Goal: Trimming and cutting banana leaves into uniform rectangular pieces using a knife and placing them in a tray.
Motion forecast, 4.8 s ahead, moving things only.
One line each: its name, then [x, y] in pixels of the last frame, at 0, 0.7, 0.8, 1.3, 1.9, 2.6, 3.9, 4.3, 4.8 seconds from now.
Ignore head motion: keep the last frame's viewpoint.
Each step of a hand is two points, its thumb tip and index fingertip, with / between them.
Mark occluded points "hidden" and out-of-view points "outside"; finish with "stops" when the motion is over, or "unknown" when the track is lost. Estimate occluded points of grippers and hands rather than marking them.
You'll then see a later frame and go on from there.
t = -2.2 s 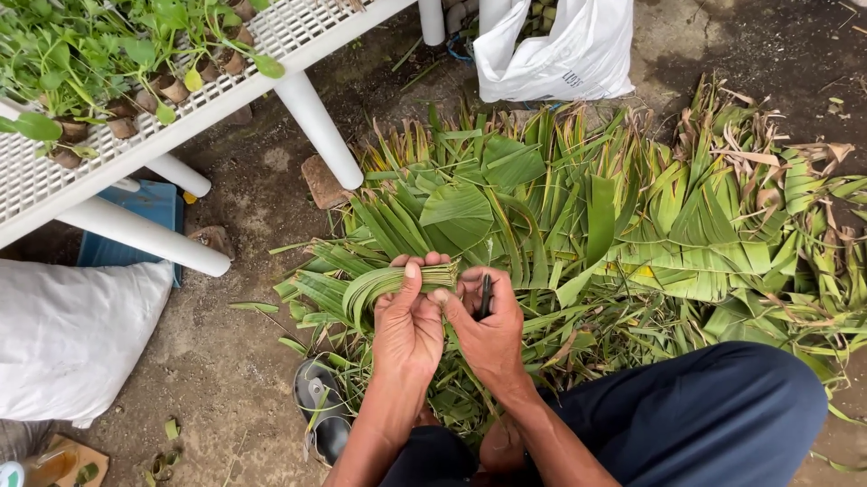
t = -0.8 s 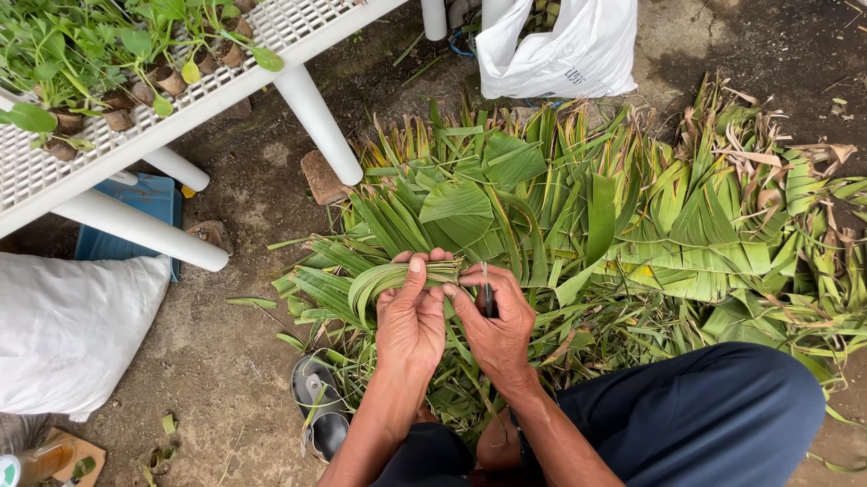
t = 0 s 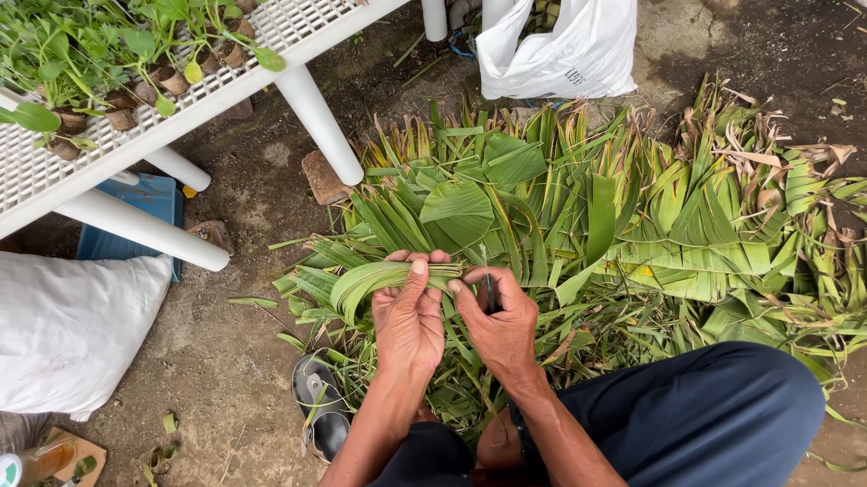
bundle of banana leaf strips: [385, 276] [383, 277] [382, 277] [381, 279] [390, 276] [404, 277] [417, 276] stops
black-handled knife: [488, 287] [471, 301] [469, 300] [479, 299] [478, 286] hidden [487, 289] [495, 279] [482, 277]
left hand: [421, 264]/[408, 254] [414, 263]/[402, 254] [413, 263]/[400, 254] [414, 265]/[403, 258] [421, 282]/[412, 273] [401, 268]/[404, 261] [425, 269]/[433, 256] [413, 270]/[423, 257] [415, 268]/[423, 254]
right hand: [454, 285]/[465, 282] [455, 291]/[456, 272] [451, 294]/[455, 274] [460, 289]/[452, 276] [460, 290]/[463, 274] [490, 297]/[473, 297] [453, 289]/[478, 274] [491, 298]/[468, 293] [490, 298]/[469, 302]

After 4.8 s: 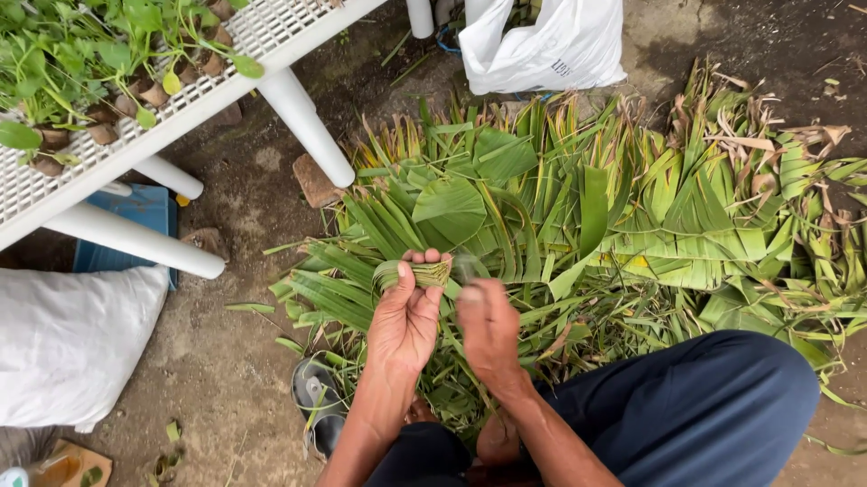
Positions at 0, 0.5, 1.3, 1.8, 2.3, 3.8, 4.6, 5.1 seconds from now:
bundle of banana leaf strips: [406, 273] [406, 276] [410, 272] [412, 281] [410, 275] [392, 279] [477, 291] [495, 297]
black-handled knife: [471, 275] [448, 279] [458, 279] [484, 286] [461, 280] [465, 299] [524, 273] [527, 275]
left hand: [405, 268]/[413, 253] [408, 268]/[416, 253] [417, 273]/[421, 256] [421, 272]/[424, 255] [418, 271]/[423, 255] [392, 267]/[403, 260] [501, 310]/[477, 303] [511, 328]/[482, 309]
right hand: [480, 295]/[459, 299] [467, 298]/[451, 299] [473, 303]/[460, 298] [480, 300]/[466, 301] [480, 299]/[464, 304] [446, 312]/[441, 326] [498, 267]/[514, 272] [496, 281]/[522, 284]

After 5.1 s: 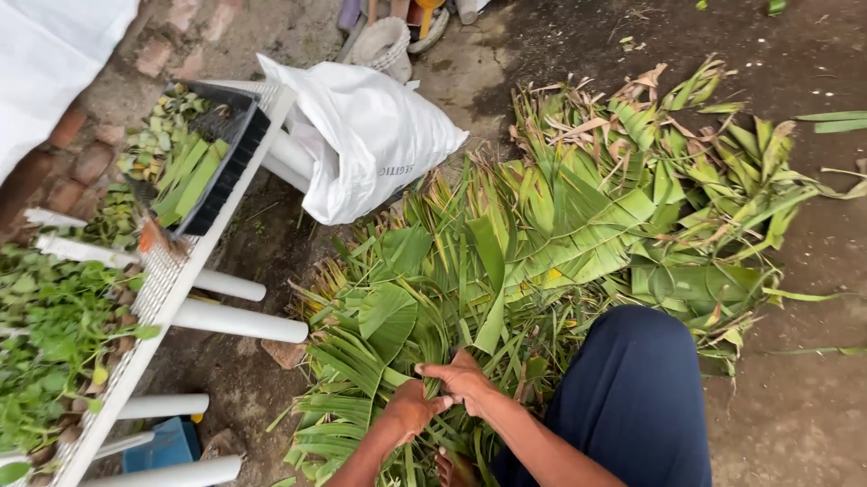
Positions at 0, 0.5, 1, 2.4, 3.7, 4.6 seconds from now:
bundle of banana leaf strips: [431, 379] [402, 360] [386, 381] [474, 332] [463, 353] [477, 347]
black-handled knife: [435, 350] [437, 351] [439, 351] [499, 324] [490, 352] [508, 350]
left hand: [451, 401]/[430, 393] [398, 370]/[422, 368] [375, 388]/[402, 382] [460, 362]/[478, 357] [464, 372]/[482, 379] [487, 371]/[489, 367]
right hand: [416, 368]/[459, 349] [477, 320]/[475, 322] [415, 367]/[426, 356] [478, 346]/[484, 337] [470, 376]/[479, 366] [493, 366]/[495, 365]

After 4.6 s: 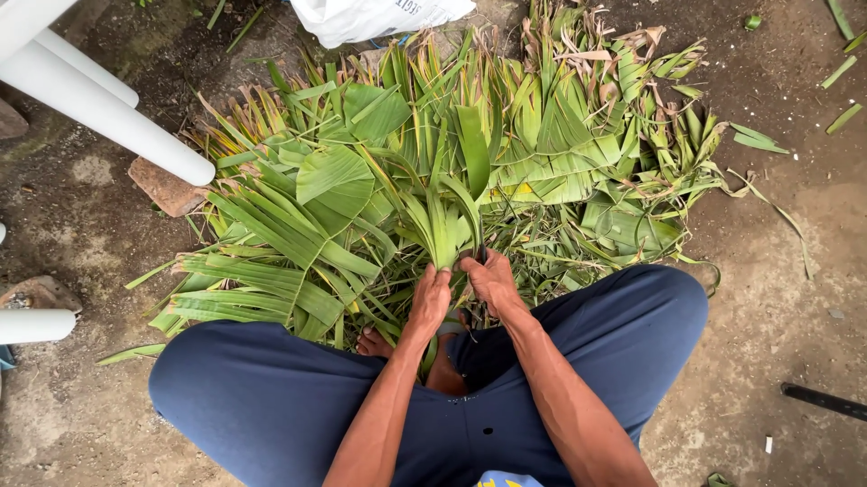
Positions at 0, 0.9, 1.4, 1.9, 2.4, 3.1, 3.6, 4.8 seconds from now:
bundle of banana leaf strips: [442, 243] [441, 247] [432, 249] [389, 244] [398, 243] [403, 244] [419, 240] [438, 249]
black-handled knife: [482, 252] [474, 252] [496, 236] [458, 296] [463, 298] [461, 305] [494, 301] [478, 259]
left hand: [444, 269]/[437, 267] [455, 291]/[446, 285] [435, 256]/[447, 270] [378, 244]/[396, 250] [390, 248]/[400, 252] [395, 250]/[404, 256] [400, 248]/[406, 254] [444, 281]/[448, 295]
right hand: [463, 264]/[464, 263] [450, 264]/[458, 265] [463, 235]/[469, 242] [426, 306]/[428, 289] [425, 318]/[426, 297] [418, 329]/[422, 310] [444, 330]/[449, 293] [450, 265]/[450, 268]

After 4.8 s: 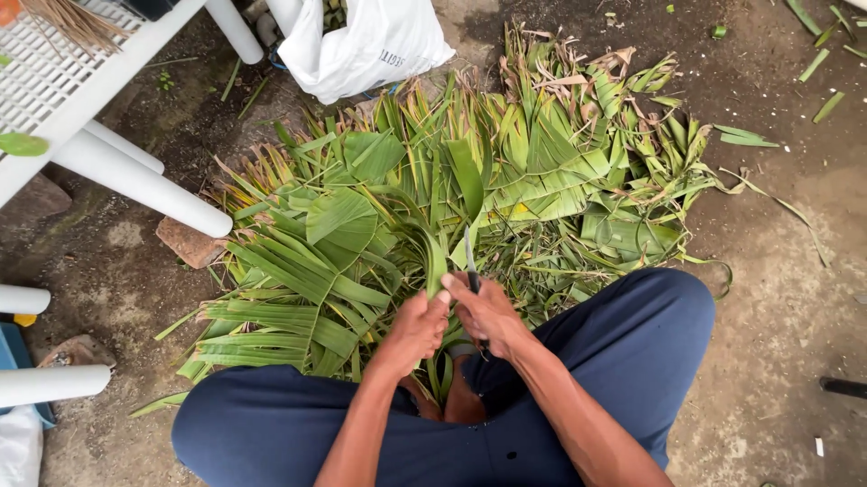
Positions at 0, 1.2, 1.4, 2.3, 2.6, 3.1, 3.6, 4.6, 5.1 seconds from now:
bundle of banana leaf strips: [435, 271] [433, 258] [410, 257] [348, 183] [301, 183] [264, 173] [275, 175] [417, 204] [441, 224]
black-handled knife: [473, 276] [481, 286] [485, 282] [434, 274] [456, 285] [446, 276] [452, 252] hidden hidden
left hand: [443, 301]/[449, 313] [425, 269]/[442, 285] [402, 261]/[420, 276] [339, 215]/[329, 204] [302, 212]/[288, 200] [260, 185]/[278, 211] [273, 155]/[294, 182] [412, 214]/[433, 229] unknown
right hand: [445, 283]/[449, 288] [479, 278]/[472, 294] [487, 274]/[477, 293] [454, 276]/[451, 278] [462, 287]/[469, 294] [446, 277]/[448, 285] [454, 248]/[442, 255] [518, 264]/[496, 273] unknown

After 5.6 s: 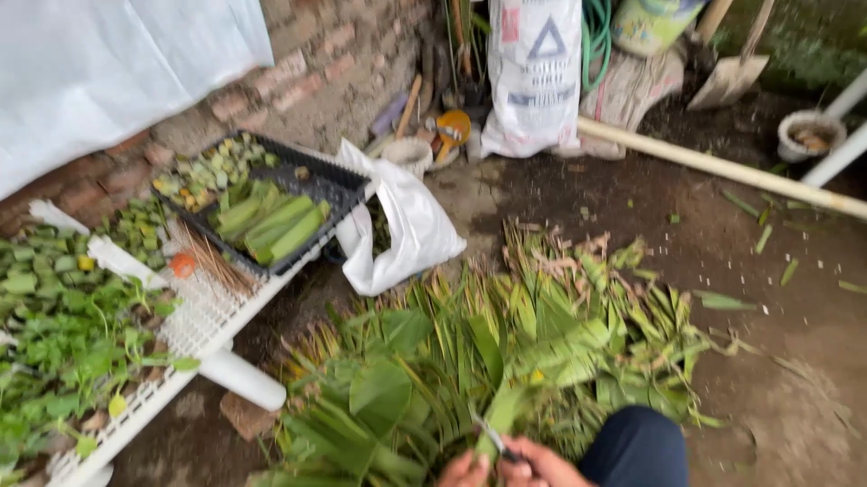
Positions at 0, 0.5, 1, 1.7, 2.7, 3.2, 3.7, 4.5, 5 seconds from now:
bundle of banana leaf strips: [496, 422] [481, 409] [508, 397] [481, 390] [491, 393] [478, 325] [475, 327] [467, 330] [469, 331]
black-handled knife: hidden [510, 416] [527, 375] hidden [510, 400] [498, 338] [494, 336] [492, 339] [491, 343]
left hand: [482, 441]/[489, 444] [468, 421]/[496, 439] [496, 412]/[503, 408] [485, 421]/[492, 410] [465, 385]/[484, 394] [466, 348]/[482, 336] [463, 344]/[475, 333] [463, 348]/[471, 336] [459, 342]/[476, 344]

